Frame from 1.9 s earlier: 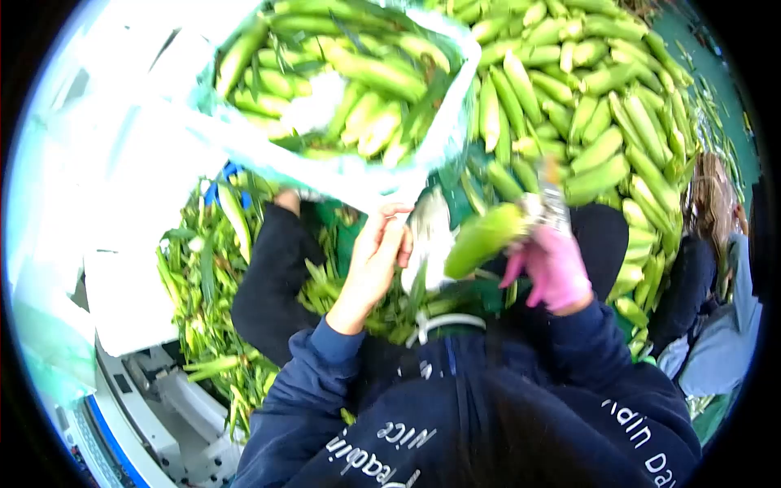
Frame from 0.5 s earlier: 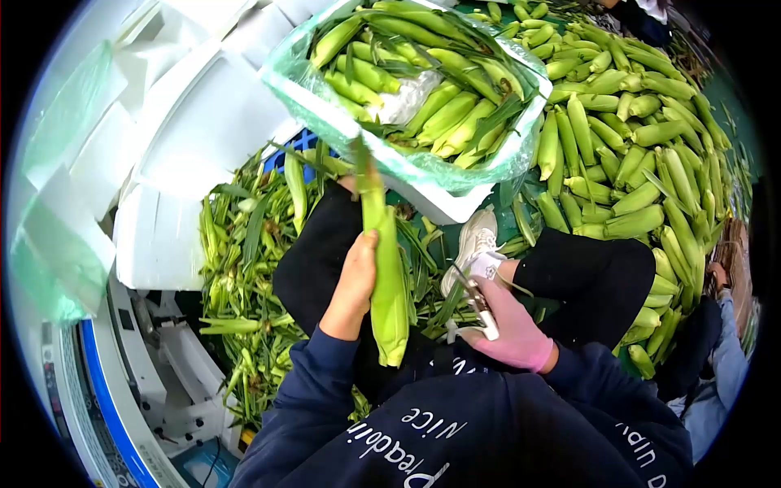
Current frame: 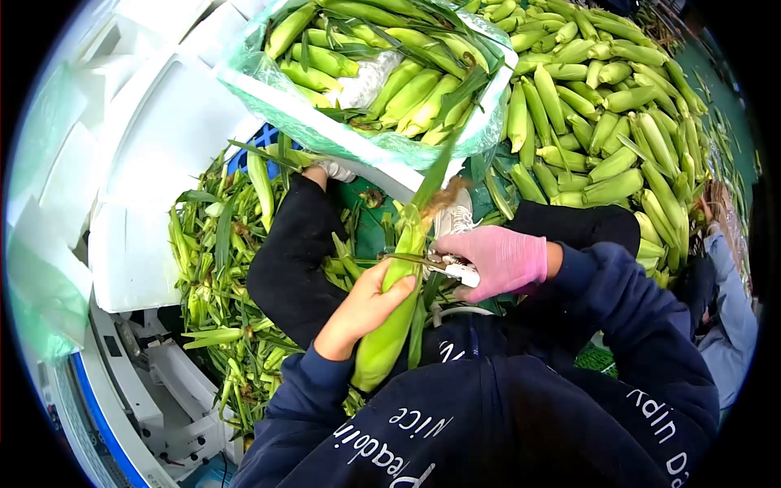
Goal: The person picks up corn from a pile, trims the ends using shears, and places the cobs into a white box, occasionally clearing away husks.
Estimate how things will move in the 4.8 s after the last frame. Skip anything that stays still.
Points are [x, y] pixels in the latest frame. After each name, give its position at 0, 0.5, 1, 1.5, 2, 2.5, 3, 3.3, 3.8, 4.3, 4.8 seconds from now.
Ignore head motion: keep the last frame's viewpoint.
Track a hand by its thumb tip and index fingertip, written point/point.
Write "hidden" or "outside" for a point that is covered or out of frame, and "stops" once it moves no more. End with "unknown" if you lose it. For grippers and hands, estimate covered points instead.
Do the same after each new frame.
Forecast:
pink-handled pruning shears: [449, 268] [450, 263] [426, 243] [429, 306] [421, 287] [471, 231] [515, 222] [544, 216] [661, 186] [617, 218] [633, 234]
green ear of corn: [393, 305] [309, 228] [350, 220] [273, 331] [322, 301] [435, 268] [464, 241] [486, 229] [602, 151] hidden hidden
green ear of corn: [427, 49] [427, 49] [427, 49] [427, 49] [427, 49] [427, 49] [427, 49] [427, 49] [427, 49] [427, 40] [447, 72]
left hand: [414, 279]/[418, 267] [244, 223]/[257, 206] [289, 235]/[304, 221] [231, 292]/[271, 303] [353, 302]/[324, 278] [457, 294]/[438, 242] [471, 253]/[454, 221] [480, 222]/[470, 204] [381, 96]/[388, 94] [442, 59]/[452, 48] [431, 75]/[451, 59]
right hand: [461, 297]/[445, 259] [452, 306]/[430, 275] [407, 268]/[416, 228] [455, 356]/[421, 355] [435, 291]/[428, 269] [453, 262]/[451, 255] [493, 245]/[485, 230] [519, 233]/[507, 216] [640, 184]/[624, 185] [590, 213]/[596, 189] [612, 237]/[614, 199]

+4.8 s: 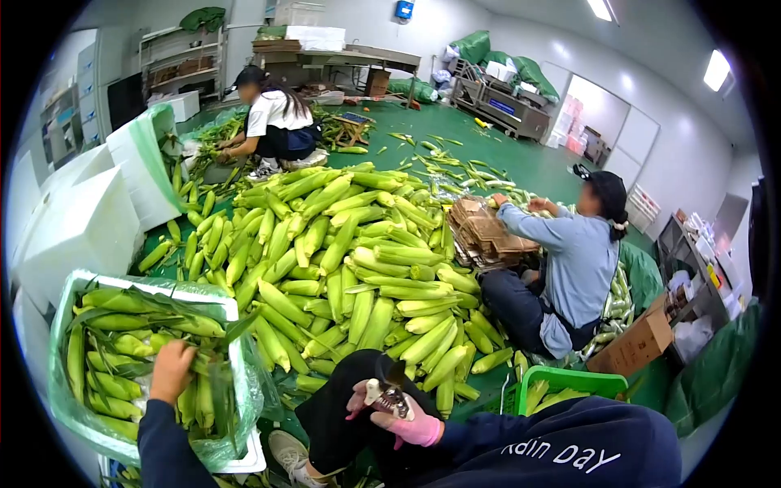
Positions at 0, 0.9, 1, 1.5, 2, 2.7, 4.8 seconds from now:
pink-handled pruning shears: [388, 398] outside outside outside outside outside hidden
green ear of corn: [195, 362] outside outside outside outside outside hidden
left hand: [188, 371]/[191, 351] outside outside outside outside unknown
right hand: [374, 419]/[356, 391] outside outside outside outside outside outside

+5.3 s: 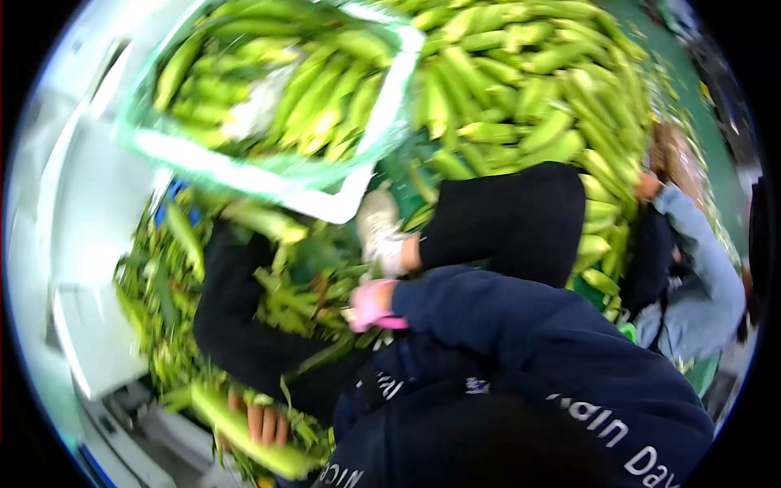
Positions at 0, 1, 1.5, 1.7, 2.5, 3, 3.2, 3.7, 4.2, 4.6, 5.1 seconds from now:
pink-handled pruning shears: [366, 320] [471, 249] [601, 135] [663, 114] [672, 231] [599, 209] [575, 206] [621, 62] [260, 290] [233, 329] [261, 303]
green ear of corn: [250, 433] [424, 300] [513, 156] hidden hidden hidden hidden hidden hidden hidden hidden
green ear of corn: hidden [356, 47] [356, 47] [356, 47] [356, 47] [356, 47] [357, 52] [309, 124] [196, 309] [215, 381] [173, 300]
left hand: [215, 428]/[231, 397] [430, 325]/[417, 262] [372, 248]/[372, 247] [336, 234]/[333, 229] [340, 259]/[331, 252] [343, 77]/[335, 70] [349, 50]/[346, 49] [280, 106]/[325, 101] [233, 336]/[191, 299] [238, 391]/[213, 347] [147, 317]/[160, 288]
right hand: [353, 329]/[379, 323] [446, 272]/[443, 279] [585, 147]/[573, 146] [656, 108]/[640, 97] [679, 236]/[671, 212] [612, 218]/[580, 201] [593, 209]/[566, 196] [607, 75]/[581, 51] [262, 340]/[253, 278] [248, 362]/[250, 337] [267, 332]/[250, 273]

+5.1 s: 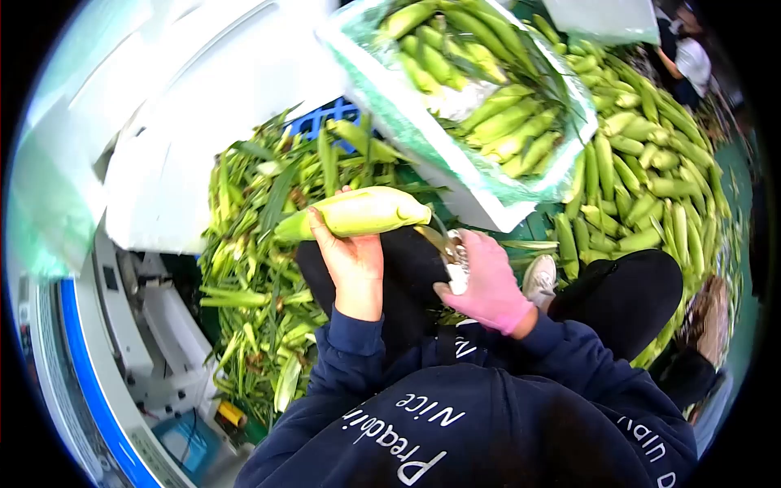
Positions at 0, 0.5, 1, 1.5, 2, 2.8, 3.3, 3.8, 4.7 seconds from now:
pink-handled pruning shears: [454, 260] [434, 242] [418, 222] [492, 236] [569, 275] [643, 254] [727, 261] [601, 231] [598, 267]
green ear of corn: [356, 213] [364, 220] [342, 323] [412, 279] [542, 285] [623, 242] hidden hidden hidden
green ear of corn: hidden hidden hidden hidden [489, 36] [489, 36] [489, 36] [482, 28] [508, 77]
left hand: [308, 212]/[331, 194] [321, 221]/[351, 199] [299, 306]/[370, 282] [433, 302]/[417, 254] [510, 314]/[529, 270] [613, 224]/[607, 207] [503, 116]/[489, 109] [530, 58]/[534, 49] [547, 82]/[542, 68]
right hand: [443, 285]/[459, 233] [442, 263]/[438, 228] [410, 264]/[390, 232] [483, 262]/[470, 246] [565, 288]/[560, 264] [634, 259]/[625, 245] [717, 252]/[715, 242] [590, 243]/[588, 215] [586, 279]/[583, 264]

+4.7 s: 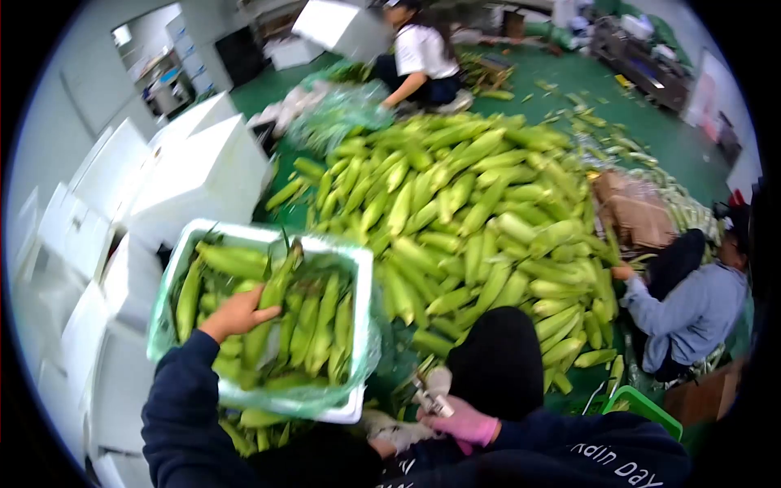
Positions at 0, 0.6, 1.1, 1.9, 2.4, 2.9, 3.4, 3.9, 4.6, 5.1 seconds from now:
pink-handled pruning shears: [431, 400] [345, 445] [305, 454] [300, 454] [232, 477] [317, 448] [397, 402] [424, 406] [428, 370] [394, 377]
green ear of corn: [269, 305] [306, 445] [271, 473] [273, 448] outside [295, 486] [361, 423] [389, 432] [391, 397] [371, 392]
left hand: [275, 314]/[271, 293] [302, 443]/[289, 430] [218, 471]/[220, 460] [226, 482]/[231, 470] outside outside/[239, 456] [366, 421]/[341, 397] [406, 424]/[398, 410] [281, 435]/[275, 429] [339, 431]/[336, 434]
right hand: [423, 422]/[417, 409] [348, 467]/[335, 434] [316, 483]/[301, 465] [306, 467]/[288, 444] outside/[230, 484] [322, 468]/[314, 462] [389, 419]/[389, 420] [409, 416]/[415, 428] [409, 396]/[405, 380] [378, 398]/[372, 379]

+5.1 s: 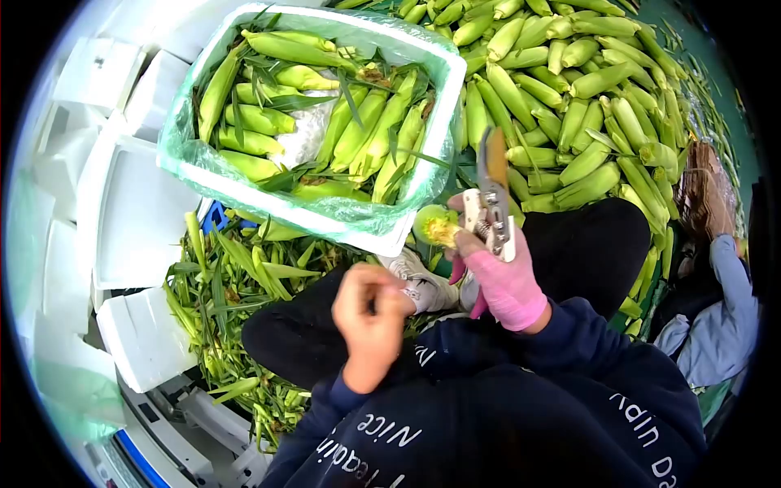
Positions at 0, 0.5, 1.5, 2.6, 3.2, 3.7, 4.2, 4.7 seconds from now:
pink-handled pruning shears: [491, 213] [544, 160] hidden [352, 312] [342, 305] [343, 386] [348, 323] [391, 307]
green ear of corn: [437, 226] [484, 189] hidden hidden hidden hidden hidden hidden
green ear of corn: [217, 94] [217, 94] [250, 95] [251, 326] [247, 317] [255, 381] [285, 359] [329, 351]
left hand: [383, 273]/[377, 278] [400, 168]/[409, 176] [230, 94]/[247, 90] [210, 327]/[227, 303] [214, 336]/[226, 304] [217, 370]/[249, 335] [285, 359]/[280, 337] [318, 364]/[342, 319]
right hand: [459, 238]/[455, 207] [540, 171]/[521, 161] [478, 302]/[456, 306] [355, 354]/[334, 317] [342, 335]/[331, 303] [360, 418]/[323, 392] [355, 345]/[341, 309] [400, 349]/[386, 330]

